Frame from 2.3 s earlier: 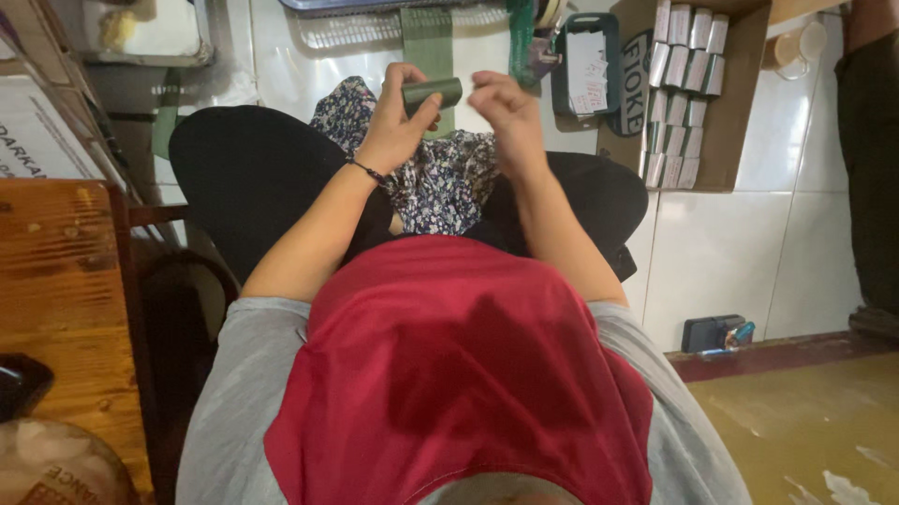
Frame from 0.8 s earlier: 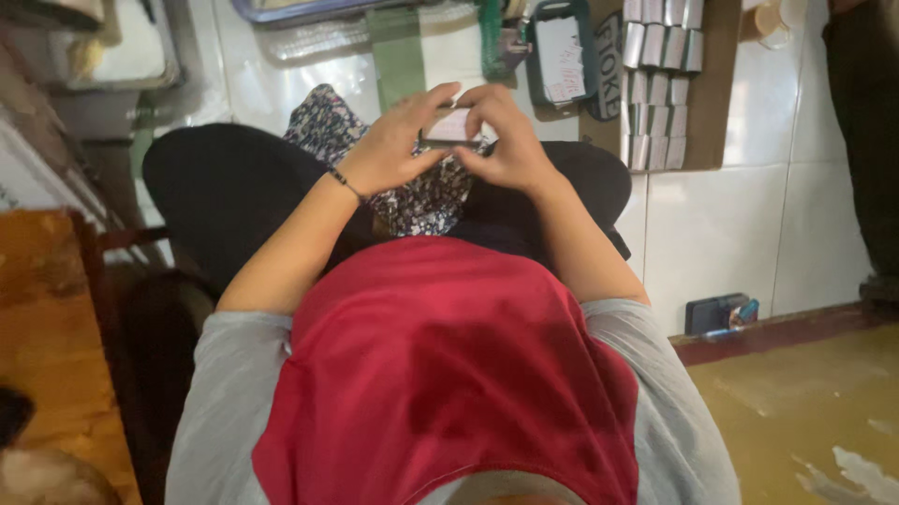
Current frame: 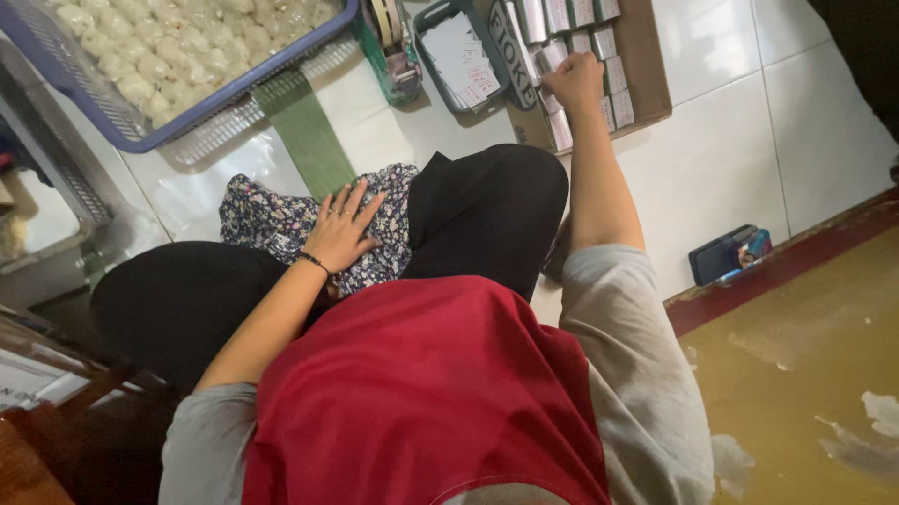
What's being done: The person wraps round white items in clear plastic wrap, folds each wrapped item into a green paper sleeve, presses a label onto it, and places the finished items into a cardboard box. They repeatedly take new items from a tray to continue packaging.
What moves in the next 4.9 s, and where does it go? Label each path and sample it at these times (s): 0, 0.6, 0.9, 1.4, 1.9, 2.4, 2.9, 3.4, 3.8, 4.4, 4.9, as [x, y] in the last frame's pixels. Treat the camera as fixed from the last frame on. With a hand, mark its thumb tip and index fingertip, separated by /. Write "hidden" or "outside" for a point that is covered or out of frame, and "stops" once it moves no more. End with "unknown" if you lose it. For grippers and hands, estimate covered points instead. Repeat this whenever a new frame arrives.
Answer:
green wrapped packet with label: [552, 95] [547, 57] stops
clear plastic wrap sheet: hidden hidden hidden [332, 111] [329, 114] [294, 147] [289, 138] [284, 156] [304, 153] outside [215, 31]
left hand: [380, 245]/[382, 194] [385, 242]/[389, 191] [385, 244]/[384, 190] [383, 241]/[382, 184] [371, 207]/[356, 169] [289, 148]/[292, 145] [271, 138]/[283, 136] [226, 140]/[251, 129] [263, 137]/[289, 137] [333, 138]/[348, 137] [252, 113]/[258, 96]
right hand: [543, 68]/[557, 71] [409, 126]/[399, 105] [311, 108]/[313, 60] [311, 90]/[305, 76] [320, 80]/[319, 75] [293, 131]/[300, 105] [303, 118]/[307, 119] [306, 99]/[312, 77] [275, 113]/[274, 120] outside [193, 29]/[179, 10]

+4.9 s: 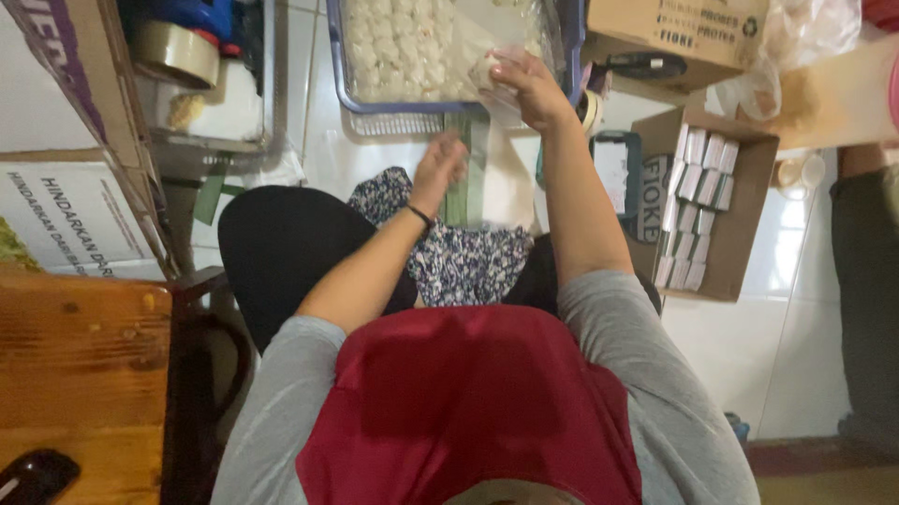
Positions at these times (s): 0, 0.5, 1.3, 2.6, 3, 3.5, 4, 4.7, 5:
clear plastic wrap sheet: [499, 77] [470, 179] [458, 208] [467, 197] [476, 202] [455, 204] [507, 196] stops
round white food item: [487, 73] [471, 179] [463, 202] [465, 206] [467, 210] [489, 201] [512, 191] stops
left hand: [462, 140]/[463, 126] [444, 167]/[464, 160] [461, 182]/[473, 182] [456, 191]/[476, 176] [466, 227]/[465, 160] [463, 218]/[437, 168] [481, 151]/[460, 137] [470, 150]/[466, 144] [466, 154]/[471, 148]
right hand: [484, 66]/[477, 45] [483, 181]/[480, 149] [470, 219]/[472, 208] [474, 218]/[475, 204] [479, 218]/[497, 193] [467, 231]/[470, 214] [506, 195]/[508, 179] [515, 191]/[519, 176] [509, 199]/[510, 181]

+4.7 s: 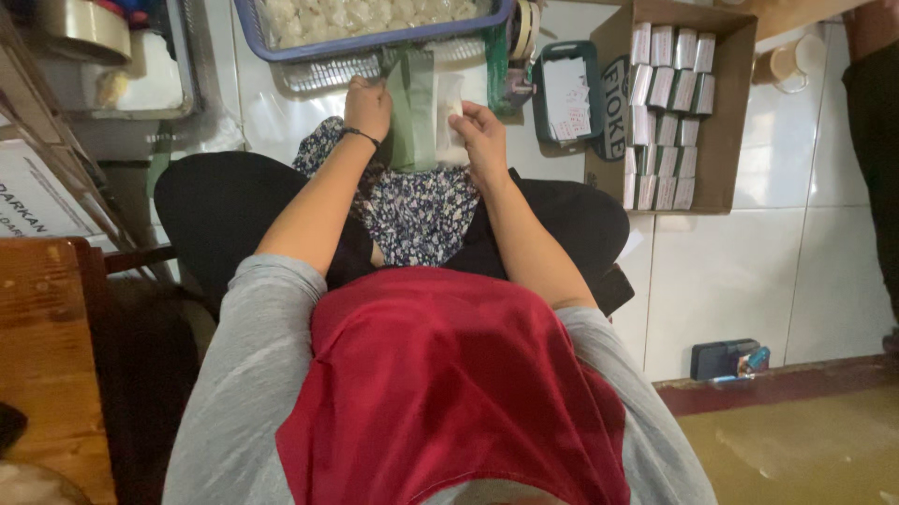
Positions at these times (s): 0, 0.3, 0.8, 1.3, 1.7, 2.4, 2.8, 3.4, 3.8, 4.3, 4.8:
clear plastic wrap sheet: [449, 119] [439, 120] [408, 119] [387, 118] [398, 116] hidden hidden hidden hidden hidden hidden
round white food item: [452, 115] [442, 116] [410, 126] [391, 129] hidden hidden hidden hidden hidden hidden hidden
green paper sleeve: [409, 109] [394, 101] [407, 117] [385, 119] [405, 115] [403, 125] [397, 145] [408, 123] [424, 133] [430, 124] [443, 107]
left hand: [395, 76]/[393, 72] [389, 80]/[395, 74] [415, 110]/[417, 98] [395, 104]/[401, 95] [406, 111]/[412, 105] [400, 121]/[409, 117] [391, 124]/[397, 128] [412, 141]/[408, 119] [425, 144]/[413, 129] [358, 86]/[339, 83] [356, 90]/[355, 90]
right hand: [448, 112]/[452, 97] [438, 118]/[440, 101] [411, 131]/[414, 114] [425, 161]/[395, 138] [412, 139]/[420, 135] [411, 141]/[421, 115] [400, 160]/[400, 132] [423, 132]/[431, 101] [433, 133]/[427, 122] [436, 121]/[430, 113] [445, 104]/[442, 97]

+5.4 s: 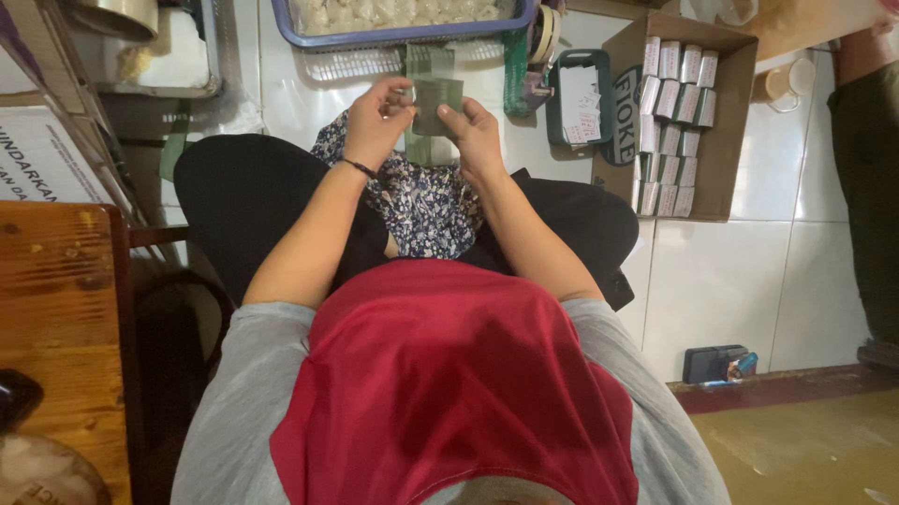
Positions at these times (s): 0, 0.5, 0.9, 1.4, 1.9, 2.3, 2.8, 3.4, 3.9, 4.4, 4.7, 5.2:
green paper sleeve: [437, 107] [434, 101] [428, 100] [424, 103] [423, 119] [434, 128] [429, 130] [427, 130] [438, 113] stops
white label with red print: hidden hidden hidden hidden hidden hidden hidden hidden [493, 109] [439, 115] [443, 116] [434, 118]
left hand: [410, 109]/[410, 87] [412, 104]/[403, 73] [420, 109]/[401, 67] [418, 111]/[401, 71] [423, 126]/[420, 93] [427, 132]/[422, 99] [423, 133]/[419, 103] [423, 132]/[418, 102] [430, 121]/[413, 82] [429, 119]/[406, 73] [431, 119]/[407, 72] [432, 124]/[420, 82]
right hand: [442, 109]/[441, 96] [436, 108]/[437, 93] [434, 107]/[435, 92] [431, 111]/[431, 97] [443, 123]/[439, 112] [569, 98]/[569, 92] [558, 109]/[570, 100] [576, 96]/[577, 97] [498, 108]/[503, 91] [450, 120]/[463, 101] [452, 126]/[458, 113] [444, 129]/[448, 117]

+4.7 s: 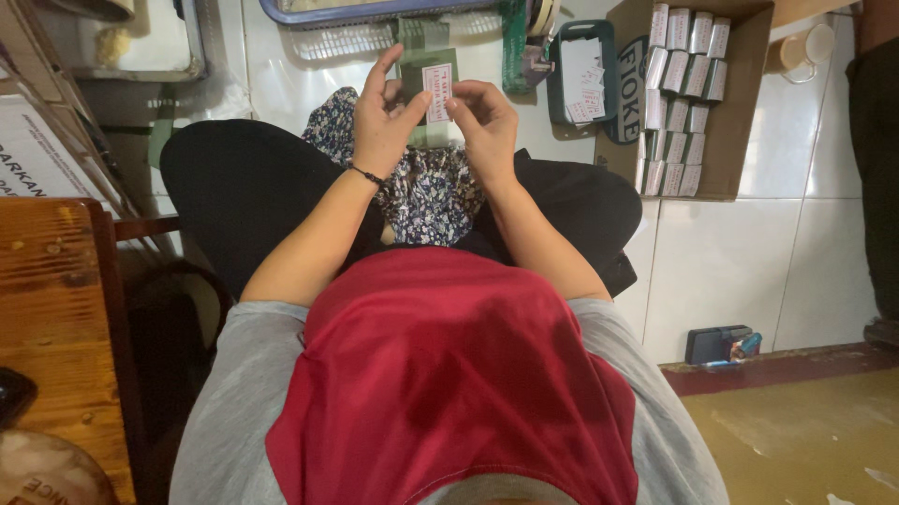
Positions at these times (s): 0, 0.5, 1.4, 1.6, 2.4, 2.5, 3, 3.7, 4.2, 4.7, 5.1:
green paper sleeve: [428, 86] [429, 88] [440, 101] [441, 94] [435, 87] [437, 85] [434, 105] [449, 115] [440, 110] [429, 105] [423, 99]
left hand: [426, 97]/[399, 46] [427, 102]/[413, 57] [418, 110]/[432, 83] [425, 111]/[419, 79] [424, 115]/[413, 63] [424, 113]/[415, 62] [435, 121]/[414, 50] [439, 117]/[430, 65] [429, 113]/[416, 62] [417, 106]/[405, 57] [418, 100]/[408, 65]
right hand: [449, 103]/[454, 89] [440, 107]/[444, 94] [432, 125]/[449, 96] [448, 116]/[455, 88] [443, 105]/[456, 69] [444, 104]/[450, 79] [450, 112]/[445, 92] [475, 79]/[470, 54] [541, 40]/[539, 46] [535, 71]/[534, 74] [507, 81]/[504, 80]

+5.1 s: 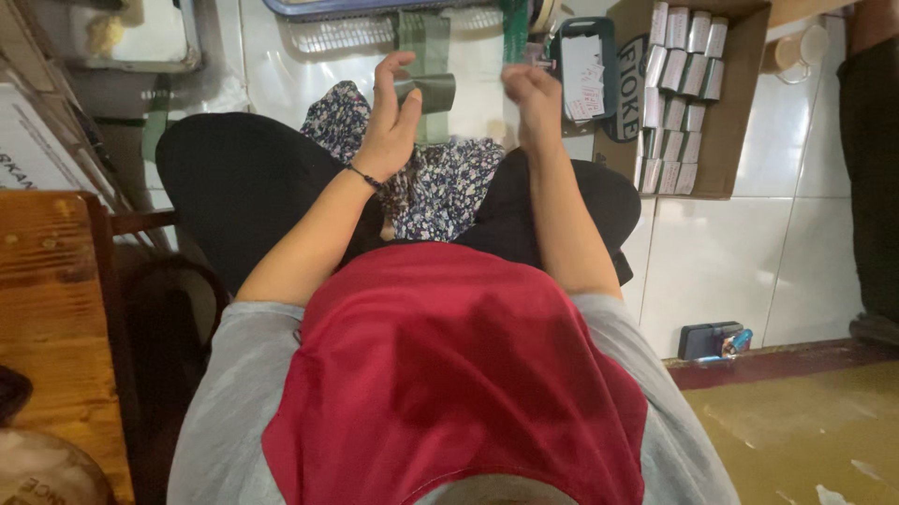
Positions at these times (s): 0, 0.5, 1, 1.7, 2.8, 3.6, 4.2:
green paper sleeve: [426, 94] [437, 96] [429, 105] [468, 126] [665, 117] stops
white label with red print: hidden hidden hidden [468, 128] [663, 117] stops
left hand: [418, 95]/[409, 60] [428, 113]/[426, 86] [418, 102]/[414, 78] [455, 166]/[458, 83] [451, 176]/[457, 113] [433, 167]/[442, 137] [427, 145]/[431, 120]
right hand: [508, 77]/[505, 77] [447, 102]/[449, 105] [438, 132]/[459, 90] [472, 154]/[481, 108] [679, 120]/[682, 122] [532, 113]/[527, 97] [464, 90]/[493, 63]

